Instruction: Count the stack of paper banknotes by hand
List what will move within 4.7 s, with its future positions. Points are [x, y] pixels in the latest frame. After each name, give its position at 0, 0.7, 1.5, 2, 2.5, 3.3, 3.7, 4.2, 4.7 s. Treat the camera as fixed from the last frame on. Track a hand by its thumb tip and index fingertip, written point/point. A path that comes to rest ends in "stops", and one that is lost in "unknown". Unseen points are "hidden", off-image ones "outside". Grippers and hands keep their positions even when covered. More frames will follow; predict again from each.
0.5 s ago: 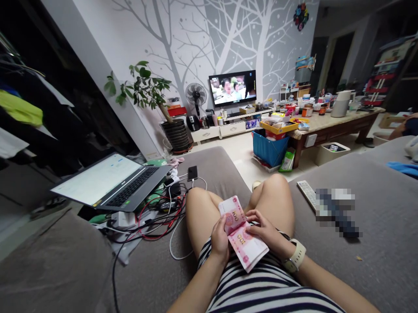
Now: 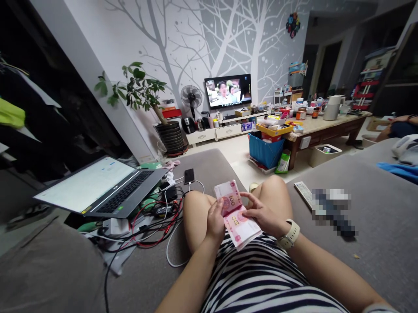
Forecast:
stack of paper banknotes: [236, 216] [224, 197] [248, 227] [231, 219] [233, 217] [235, 217] [235, 218] [236, 218] [241, 222]
left hand: [225, 198]/[229, 197] [227, 203]/[227, 197] [247, 224]/[258, 216] [232, 213]/[241, 208] [237, 212]/[243, 208] [239, 214]/[245, 209] [239, 214]/[243, 208] [238, 214]/[245, 209] [247, 223]/[253, 221]
right hand: [243, 215]/[239, 196] [248, 193]/[237, 193] [242, 213]/[240, 206] [244, 263]/[236, 234] [242, 244]/[235, 226] [244, 249]/[235, 220] [242, 246]/[235, 219] [243, 240]/[238, 212] [241, 211]/[241, 215]

